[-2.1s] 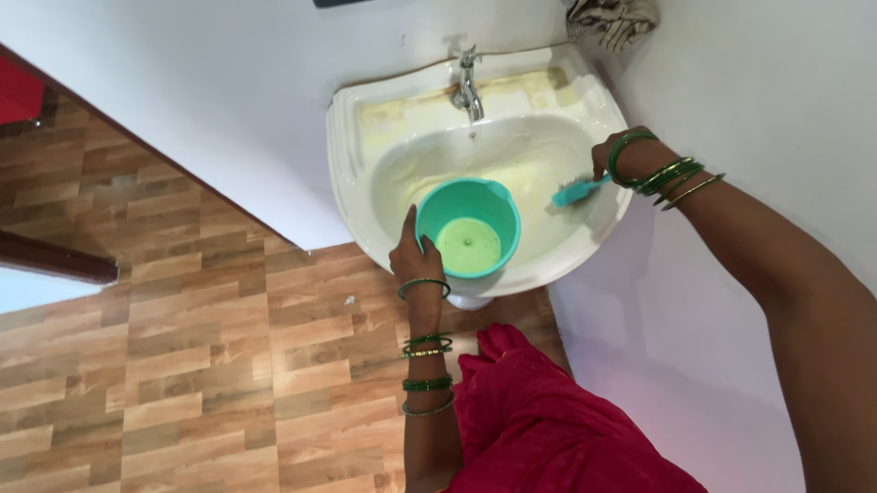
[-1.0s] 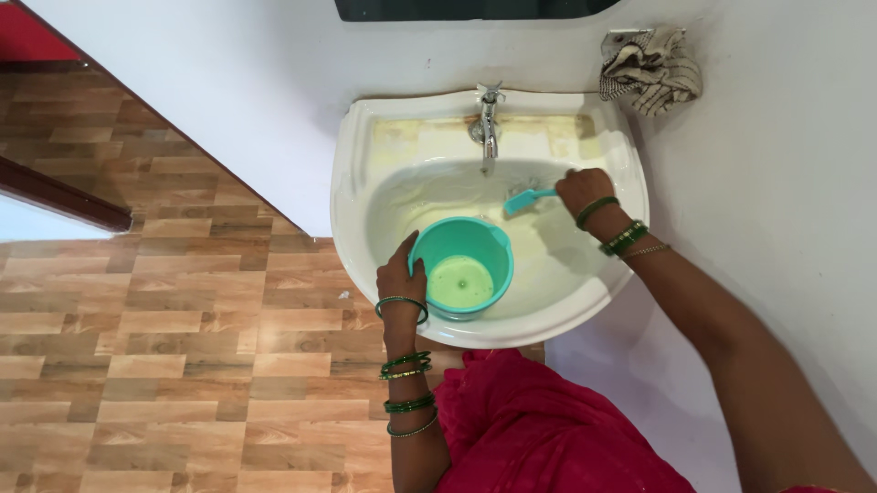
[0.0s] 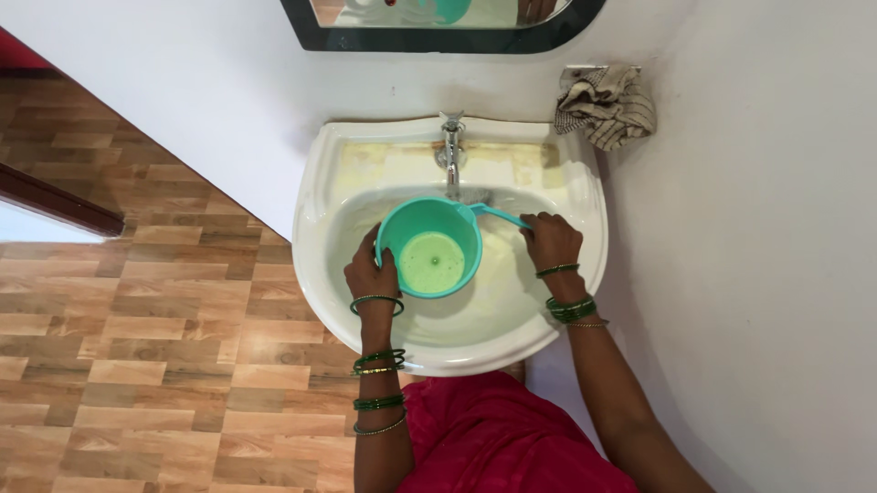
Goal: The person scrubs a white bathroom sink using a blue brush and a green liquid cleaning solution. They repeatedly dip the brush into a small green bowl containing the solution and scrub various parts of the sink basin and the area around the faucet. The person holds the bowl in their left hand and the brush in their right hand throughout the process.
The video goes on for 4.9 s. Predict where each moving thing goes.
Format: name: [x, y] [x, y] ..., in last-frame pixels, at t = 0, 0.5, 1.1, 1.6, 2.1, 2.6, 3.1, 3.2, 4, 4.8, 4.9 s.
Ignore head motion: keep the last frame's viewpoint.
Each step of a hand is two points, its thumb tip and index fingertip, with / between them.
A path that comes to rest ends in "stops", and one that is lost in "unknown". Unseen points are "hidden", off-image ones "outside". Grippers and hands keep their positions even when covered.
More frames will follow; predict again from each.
small green plastic bowl: [430, 246] [432, 242] [433, 242] [411, 251] [402, 245] [399, 253] [438, 253] [439, 255] [439, 260] [455, 266] [450, 266]
blue scrub brush: [499, 214] [526, 210] [548, 216] [472, 199] [521, 202] [481, 199] [532, 180] [512, 160] [502, 179] [550, 193] [533, 194]
left hand: [387, 250]/[380, 222] [387, 246]/[380, 219] [389, 245]/[382, 219] [371, 258]/[360, 232] [363, 258]/[351, 232] [358, 263]/[344, 237] [396, 259]/[387, 231] [398, 262]/[389, 234] [399, 269]/[388, 240] [414, 268]/[406, 240] [410, 271]/[401, 243]
right hand: [523, 230]/[523, 220] [547, 228]/[550, 218] [576, 238]/[580, 230] [497, 215]/[499, 205] [549, 221]/[555, 212] [506, 215]/[511, 206] [557, 199]/[556, 193] [535, 177]/[534, 173] [523, 198]/[522, 192] [567, 216]/[567, 205] [551, 216]/[551, 200]

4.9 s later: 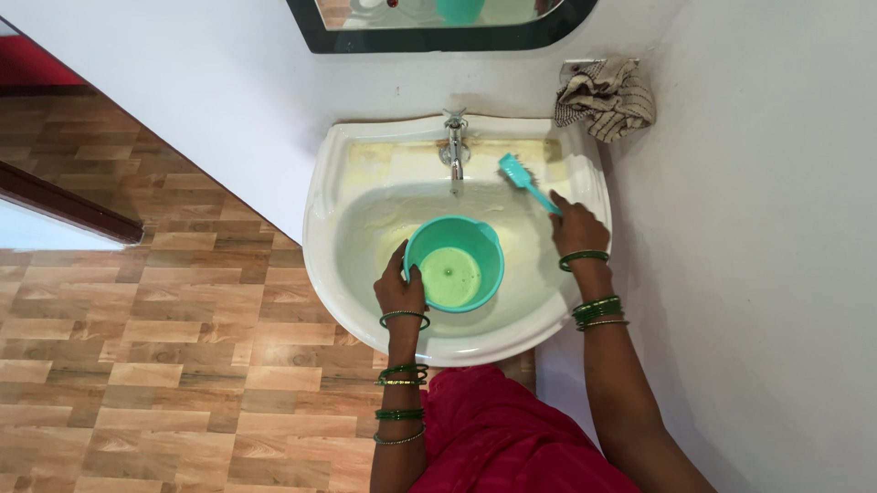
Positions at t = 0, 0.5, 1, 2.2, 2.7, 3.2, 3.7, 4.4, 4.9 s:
small green plastic bowl: [454, 263] [445, 269] [466, 263] [461, 254] [451, 248] [444, 243] [437, 251] [427, 254] [431, 257]
blue scrub brush: [536, 193] [515, 161] [531, 154] [565, 193] [553, 157] [532, 174] [561, 171] [484, 179] [543, 164]
left hand: [415, 268]/[406, 240] [407, 272]/[397, 244] [426, 265]/[419, 237] [424, 244]/[426, 217] [414, 238]/[416, 211] [408, 234]/[411, 207] [399, 241]/[403, 214] [389, 245]/[391, 219] [394, 247]/[396, 221]
right hand: [554, 215]/[554, 199] [532, 183]/[529, 166] [552, 165]/[548, 159] [574, 220]/[585, 206] [566, 178]/[570, 177] [544, 195]/[549, 190] [576, 192]/[577, 192] [500, 200]/[499, 191] [560, 193]/[559, 191]

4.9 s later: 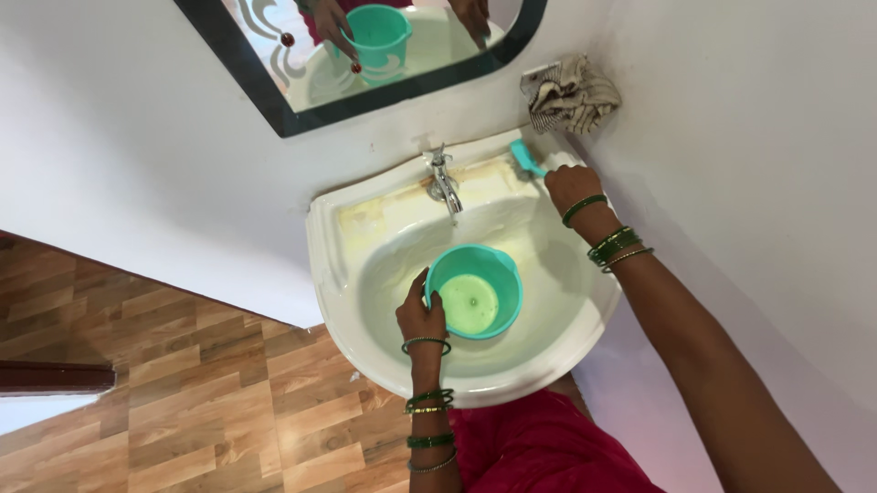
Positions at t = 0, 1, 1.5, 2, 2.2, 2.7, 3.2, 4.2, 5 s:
small green plastic bowl: [474, 292] [517, 279] [523, 273] [515, 274] stops
blue scrub brush: [537, 170] [521, 156] [504, 170] [528, 156] [497, 166] [502, 170] [515, 166] [518, 157] [512, 164]
left hand: [435, 294]/[426, 268] [483, 297]/[463, 274] [490, 291]/[471, 268] [484, 291]/[464, 270] [485, 290]/[467, 269] [488, 299]/[470, 278] [480, 299]/[461, 278] stops
right hand: [563, 191]/[560, 189] [545, 159]/[538, 153] [525, 179]/[519, 169] [552, 164]/[546, 154] [517, 173]/[512, 164] [523, 177]/[518, 166] [535, 173]/[538, 164] [554, 164]/[541, 154] [550, 161]/[530, 163]

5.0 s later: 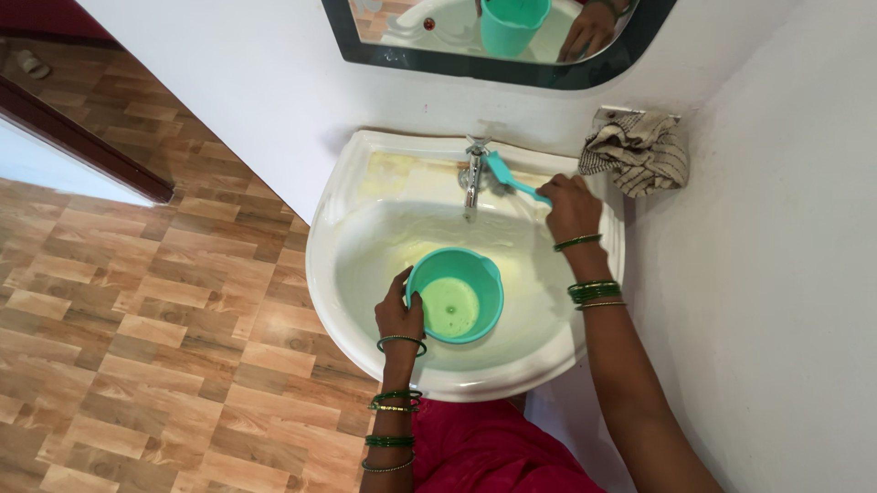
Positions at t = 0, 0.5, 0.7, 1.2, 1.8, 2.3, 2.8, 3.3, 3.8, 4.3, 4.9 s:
small green plastic bowl: [455, 294] [456, 295] [459, 295] [458, 294] [458, 295] [460, 300] [426, 297] [409, 297] [390, 295] [399, 291] [409, 288]
blue scrub brush: [521, 186] [522, 191] [517, 186] [513, 183] [526, 187] [562, 244] [544, 240] [532, 238] [535, 226] [531, 230] [547, 222]
left hand: [416, 296]/[411, 267] [417, 296]/[410, 266] [419, 296]/[414, 267] [418, 296]/[413, 266] [420, 295]/[415, 266] [420, 294]/[421, 264] [390, 285]/[394, 254] [375, 283]/[377, 258] [354, 281]/[361, 255] [365, 276]/[370, 250] [378, 269]/[386, 245]
right hand: [559, 201]/[539, 194] [558, 203]/[542, 195] [552, 200]/[533, 193] [543, 201]/[525, 191] [552, 210]/[539, 198] [581, 279]/[574, 271] [546, 290]/[548, 266] [532, 277]/[533, 262] [533, 272]/[536, 247] [531, 268]/[533, 244] [554, 258]/[554, 229]

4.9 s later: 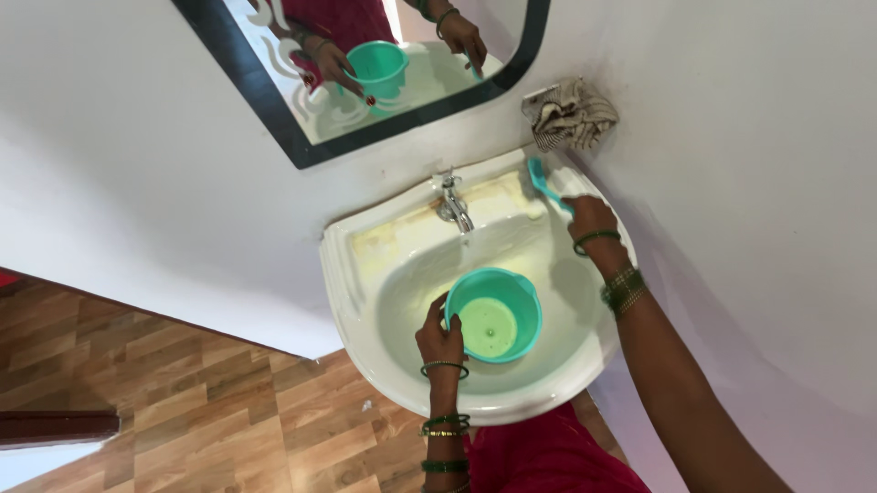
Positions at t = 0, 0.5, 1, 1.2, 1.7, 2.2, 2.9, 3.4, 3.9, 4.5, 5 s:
small green plastic bowl: [493, 315] [511, 307] [517, 301] [517, 300] [511, 301] [501, 305] [494, 305] [491, 308] [485, 317] [476, 323] [475, 318]
blue scrub brush: [552, 196] [590, 215] [565, 198] [581, 217] [542, 207] [531, 197] [543, 212] [536, 204] [537, 202] [487, 215] [528, 193]
left hand: [456, 318]/[447, 293] [474, 310]/[464, 284] [480, 306]/[469, 282] [481, 307]/[469, 282] [475, 308]/[462, 283] [463, 312]/[452, 286] [457, 313]/[446, 290] [455, 318]/[447, 297] [448, 329]/[437, 307] [442, 333]/[429, 312] [441, 332]/[429, 310]
right hand: [577, 219]/[561, 197] [629, 253]/[607, 225] [600, 231]/[578, 201] [627, 263]/[601, 229] [574, 248]/[557, 215] [560, 242]/[547, 210] [563, 259]/[556, 225] [553, 235]/[549, 216] [553, 233]/[552, 218] [508, 252]/[500, 225] [548, 223]/[541, 207]

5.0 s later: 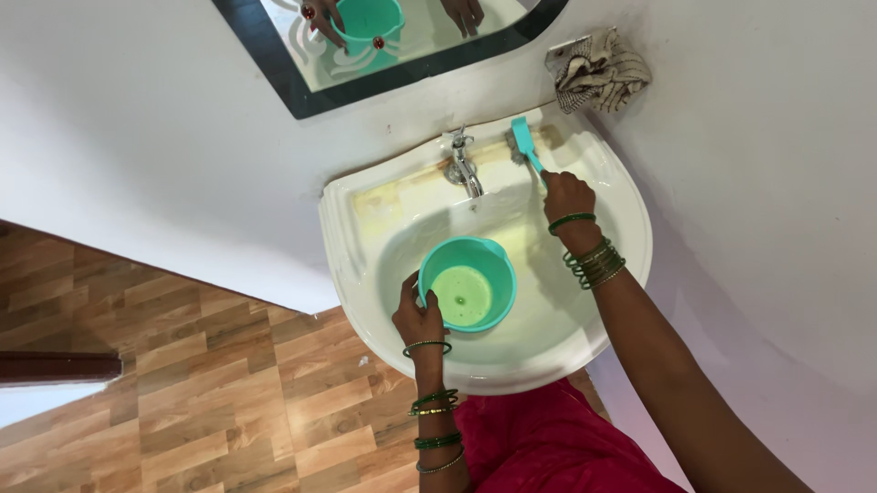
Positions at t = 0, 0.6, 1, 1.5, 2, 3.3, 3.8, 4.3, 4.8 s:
small green plastic bowl: [467, 283] [479, 277] [480, 271] [481, 270] [478, 269] [491, 270] [509, 262] [521, 262] [511, 262]
blue scrub brush: [533, 159] [535, 178] [558, 159] [567, 151] [572, 163] [563, 146] [524, 175] [596, 174] [528, 188]
left hand: [432, 295]/[420, 272] [441, 284]/[432, 260] [442, 279]/[433, 256] [443, 275]/[433, 253] [441, 275]/[432, 251] [453, 278]/[443, 256] [472, 276]/[459, 256] [488, 278]/[471, 261] [479, 282]/[459, 264]
right hand: [551, 193]/[545, 175] [549, 220]/[543, 194] [583, 195]/[574, 171] [584, 187]/[579, 169] [582, 195]/[582, 179] [576, 162]/[579, 155] [549, 198]/[542, 183] [631, 191]/[617, 177] [564, 191]/[548, 188]

